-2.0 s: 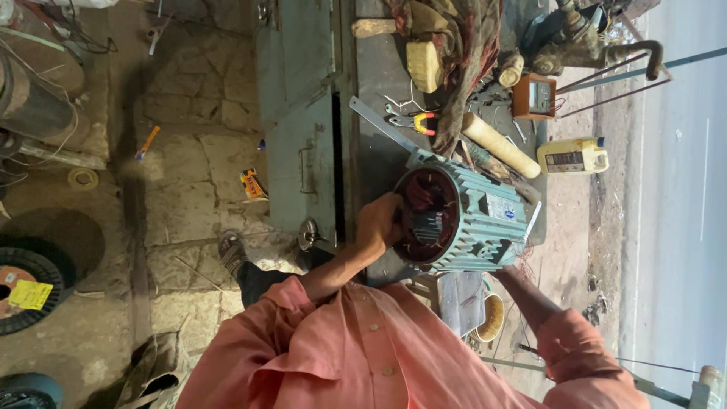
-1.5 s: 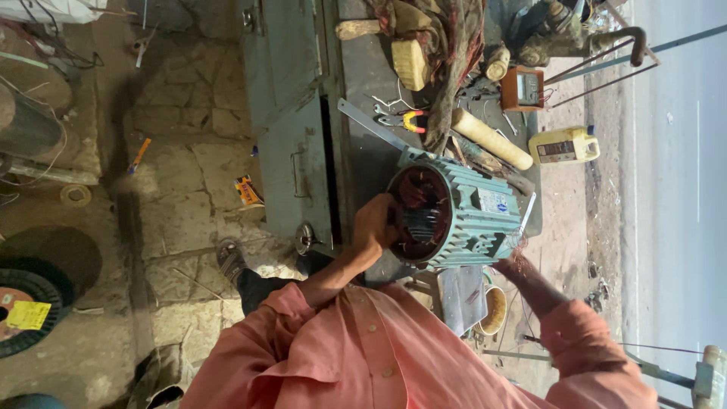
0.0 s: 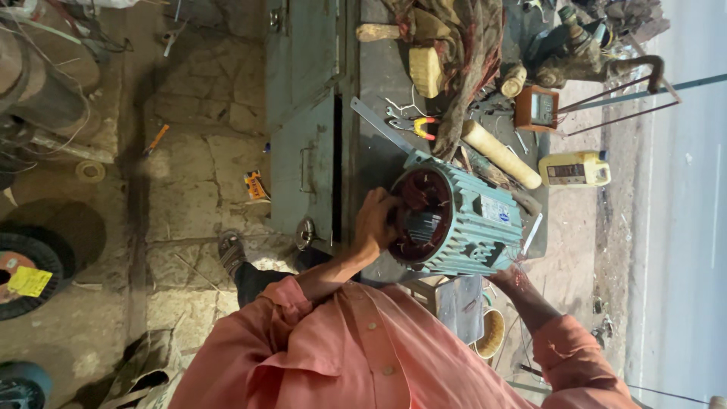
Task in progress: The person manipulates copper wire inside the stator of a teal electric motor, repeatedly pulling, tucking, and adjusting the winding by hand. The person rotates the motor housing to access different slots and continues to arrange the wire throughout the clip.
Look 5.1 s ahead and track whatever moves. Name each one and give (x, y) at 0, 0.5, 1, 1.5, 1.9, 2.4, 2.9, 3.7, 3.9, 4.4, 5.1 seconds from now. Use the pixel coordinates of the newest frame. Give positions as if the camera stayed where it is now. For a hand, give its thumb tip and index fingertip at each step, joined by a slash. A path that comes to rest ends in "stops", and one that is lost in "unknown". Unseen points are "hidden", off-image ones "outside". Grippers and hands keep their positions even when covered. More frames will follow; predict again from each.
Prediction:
teal ribbed electric motor housing: (458, 219) (461, 216) (458, 215) (462, 214) (461, 215) (461, 214) (460, 212) (458, 208) (460, 203) (456, 199) (453, 204)
dark copper wire winding: (400, 218) (403, 214) (402, 215) (402, 215) (402, 215) (402, 214) (401, 206) (398, 203) (398, 200) (394, 197) (393, 205)
left hand: (401, 218)/(402, 206) (400, 214)/(404, 200) (401, 211)/(404, 202) (400, 216)/(404, 203) (407, 210)/(403, 204) (397, 217)/(403, 202) (392, 213)/(402, 193) (403, 197)/(394, 195) (402, 198)/(391, 195) (400, 195)/(392, 188) (396, 196)/(386, 194)

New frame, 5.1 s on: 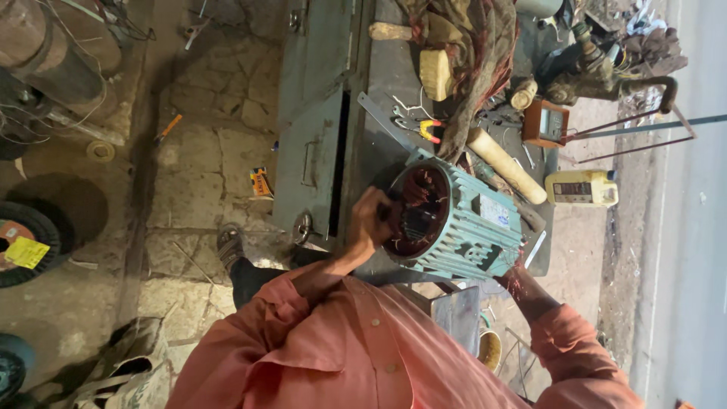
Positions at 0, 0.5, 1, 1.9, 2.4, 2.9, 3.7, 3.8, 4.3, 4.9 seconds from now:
dark copper wire winding: (395, 215) (397, 213) (401, 216) (405, 222) stops
left hand: (397, 207)/(388, 204) (401, 211)/(392, 206) (399, 218)/(397, 208) (405, 223)/(404, 212) (405, 225)/(401, 214) (401, 229)/(399, 215) (403, 224)/(402, 215) (403, 226)/(402, 216) (409, 220)/(406, 211) (410, 219)/(408, 205)
right hand: (505, 221)/(481, 210) (496, 234)/(469, 225) (511, 240)/(481, 233) (496, 243)/(473, 236) (499, 238)/(478, 232) (497, 239)/(478, 232) (493, 241)/(479, 234) (493, 241)/(480, 233) (489, 250)/(479, 241) (471, 273)/(471, 260)

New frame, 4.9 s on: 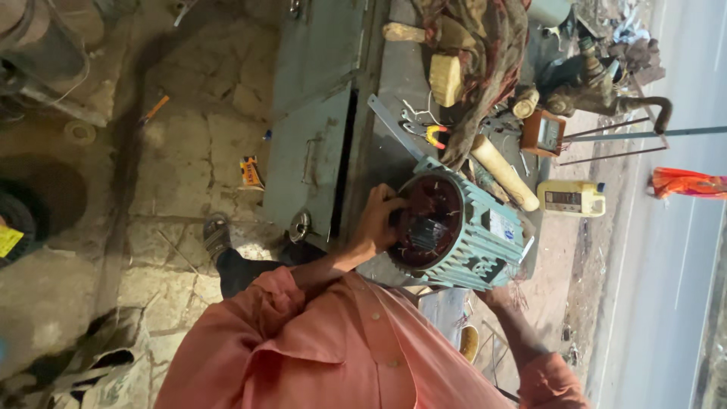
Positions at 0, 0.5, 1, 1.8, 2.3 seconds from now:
teal ribbed electric motor housing: (459, 228) (452, 221) (449, 218) (449, 214) (428, 199)
dark copper wire winding: (403, 220) (396, 212) (392, 209) (389, 205) (361, 191)
left hand: (408, 218)/(406, 205) (404, 208)/(400, 199) (399, 209)/(390, 201) (397, 203)/(386, 197) (365, 189)/(365, 175)
right hand: (466, 269)/(466, 256) (480, 250)/(473, 242) (484, 243)/(475, 238) (481, 238)/(473, 237) (458, 214)/(449, 215)

